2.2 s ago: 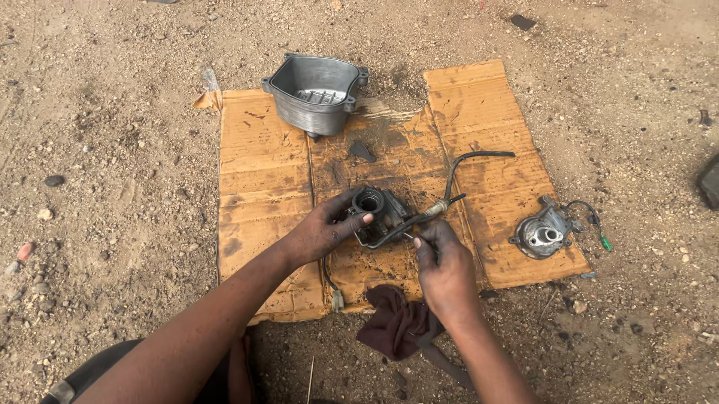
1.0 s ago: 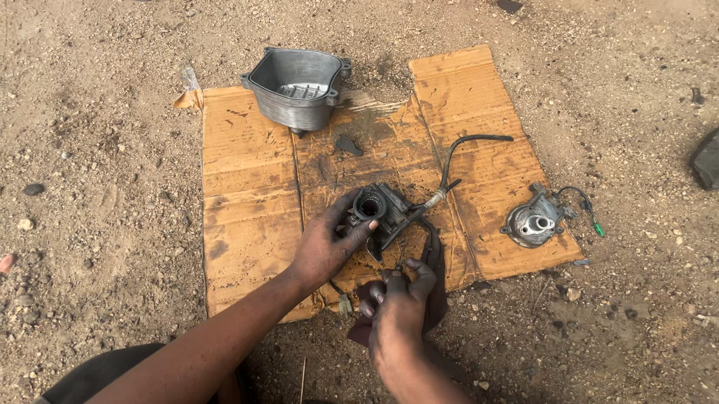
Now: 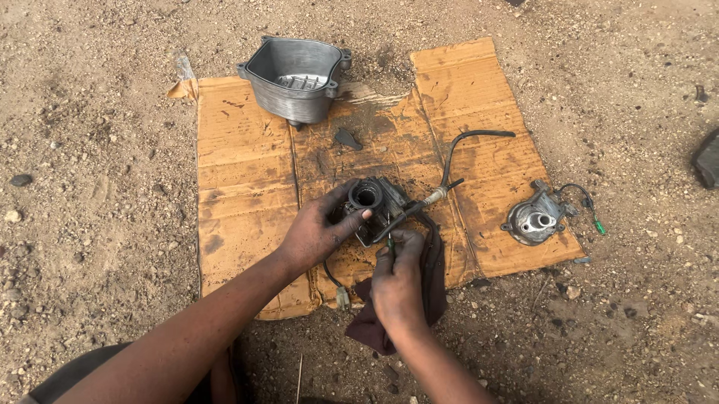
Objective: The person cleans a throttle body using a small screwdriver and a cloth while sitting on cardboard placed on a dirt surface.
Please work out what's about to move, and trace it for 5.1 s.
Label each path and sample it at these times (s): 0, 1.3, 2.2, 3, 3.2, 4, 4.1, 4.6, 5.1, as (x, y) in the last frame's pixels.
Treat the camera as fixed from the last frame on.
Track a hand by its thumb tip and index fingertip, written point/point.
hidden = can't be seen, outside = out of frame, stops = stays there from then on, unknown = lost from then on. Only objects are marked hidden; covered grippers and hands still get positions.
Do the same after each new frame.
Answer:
dark metal throttle body with hoses: (375, 208) (369, 209) (356, 197) (352, 195) (359, 208) (367, 176) (366, 186) (352, 163) (356, 198)
small green-handled screwdriver: (391, 245) (397, 217) (408, 225) (403, 220) (454, 208) (432, 213) (434, 211) (451, 199) (458, 197)
left hand: (369, 216)/(355, 178) (356, 211)/(359, 182) (325, 187)/(329, 176) (322, 183)/(328, 177) (346, 209)/(344, 186) (354, 201)/(358, 172) (350, 210)/(354, 172) (333, 184)/(328, 150) (339, 198)/(328, 170)
right hand: (388, 248)/(393, 234) (414, 251)/(402, 229) (408, 228)/(415, 224) (406, 227)/(406, 217) (445, 210)/(446, 200) (437, 214)/(432, 210) (435, 213)/(432, 209) (455, 202)/(453, 196) (465, 200)/(463, 195)

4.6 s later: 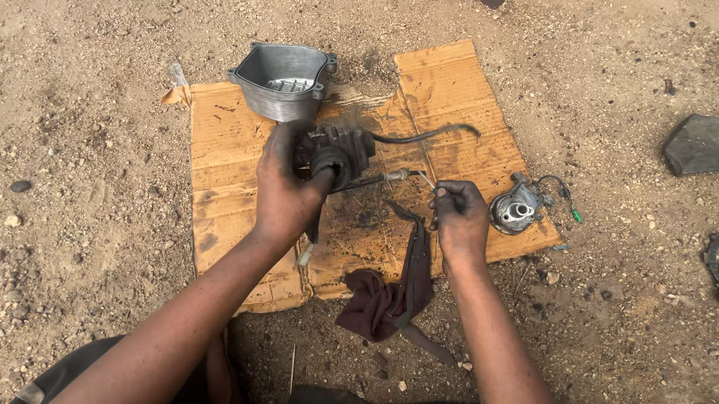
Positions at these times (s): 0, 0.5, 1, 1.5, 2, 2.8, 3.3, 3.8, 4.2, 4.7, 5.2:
dark metal throttle body with hoses: (338, 155) (345, 191) (342, 208) (354, 239) (354, 239) (353, 228) (347, 224) stops
small green-handled screwdriver: (436, 191) (442, 189) (450, 194) (451, 194) (455, 191) (413, 204) (406, 230) (402, 230) (406, 226) (401, 228) (401, 229)
left hand: (321, 176)/(316, 144) (329, 192)/(318, 166) (329, 196)/(329, 188) (331, 205)/(334, 199) (320, 207)/(325, 205) (359, 263)/(360, 199) (346, 252)/(357, 198) (345, 247)/(356, 196) stops
right hand: (440, 193)/(438, 188) (449, 191)/(447, 187) (456, 194)/(453, 190) (459, 195)/(457, 190) (462, 194)/(462, 188) (424, 206)/(420, 203) (406, 234)/(410, 232) (401, 233)/(404, 229) stops

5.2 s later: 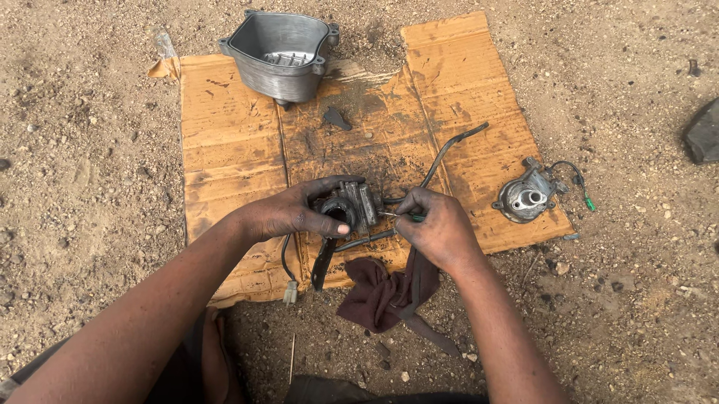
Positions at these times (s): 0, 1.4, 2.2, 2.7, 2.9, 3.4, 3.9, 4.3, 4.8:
small green-handled screwdriver: (404, 215) (395, 197) (399, 202) (397, 203) (399, 202) (396, 205) (395, 203) (397, 207) (390, 203)
left hand: (349, 232)/(355, 180) (356, 192)/(350, 163) (363, 206)/(357, 167) (362, 204)/(358, 166) (363, 206)/(359, 167) (363, 206)/(359, 167) (364, 213)/(358, 168) (365, 224)/(360, 169) (364, 223)/(360, 172)
right hand: (402, 220)/(406, 216) (395, 203)/(399, 199) (398, 203)/(402, 207) (398, 205)/(401, 207) (399, 205)/(402, 208) (399, 207)/(402, 209) stops

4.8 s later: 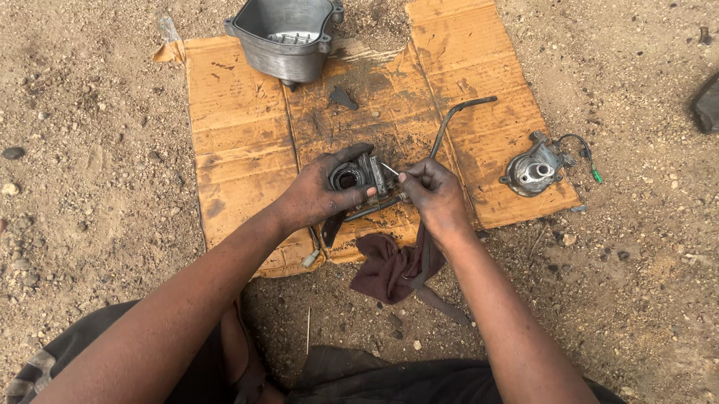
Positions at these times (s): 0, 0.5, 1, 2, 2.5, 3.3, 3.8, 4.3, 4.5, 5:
small green-handled screwdriver: (401, 176) (401, 177) (410, 180) (404, 181) (404, 180) (408, 172) (410, 167) (389, 180) (392, 190) (394, 188)
left hand: (376, 195)/(371, 144) (377, 194)/(374, 144) (375, 196)/(373, 146) (375, 196)/(372, 144) (377, 197)/(373, 145) (375, 200)/(372, 147) (374, 213)/(376, 150) stops
right hand: (405, 180)/(408, 183) (404, 180)/(407, 182) (410, 181)/(415, 183) (408, 182)/(419, 187) (408, 183)/(420, 189) (408, 181)/(418, 187) (408, 180)/(417, 185) (394, 189)/(406, 191) stops

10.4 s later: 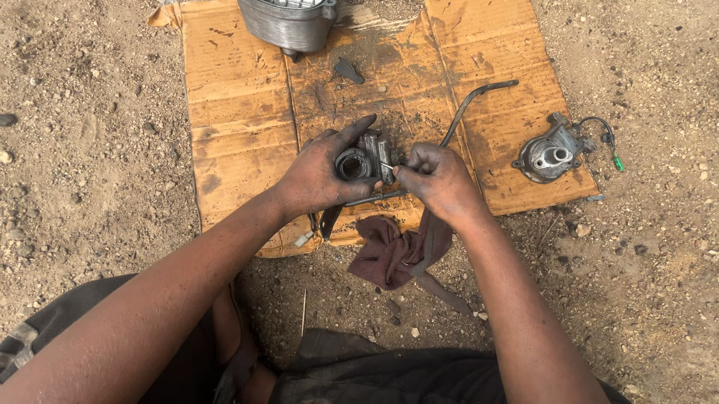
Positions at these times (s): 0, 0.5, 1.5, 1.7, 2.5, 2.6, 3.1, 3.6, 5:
small green-handled screwdriver: (397, 169) (392, 166) (401, 188) (399, 179) (402, 187) (401, 192) (395, 189) hidden (427, 167)
left hand: (377, 194)/(369, 115) (376, 194)/(369, 117) (374, 162)/(373, 119) (360, 138)/(370, 118) (357, 136)/(369, 120) (358, 137)/(370, 120) (359, 136)/(369, 119) (372, 152)/(372, 124) (365, 151)/(381, 127)
right hand: (398, 176)/(418, 181) (393, 172)/(409, 176) (392, 186)/(414, 188) (393, 184)/(413, 185) (401, 192)/(421, 192) (401, 199)/(422, 197) (397, 194)/(416, 195) (398, 202)/(408, 193) (425, 173)/(431, 165)

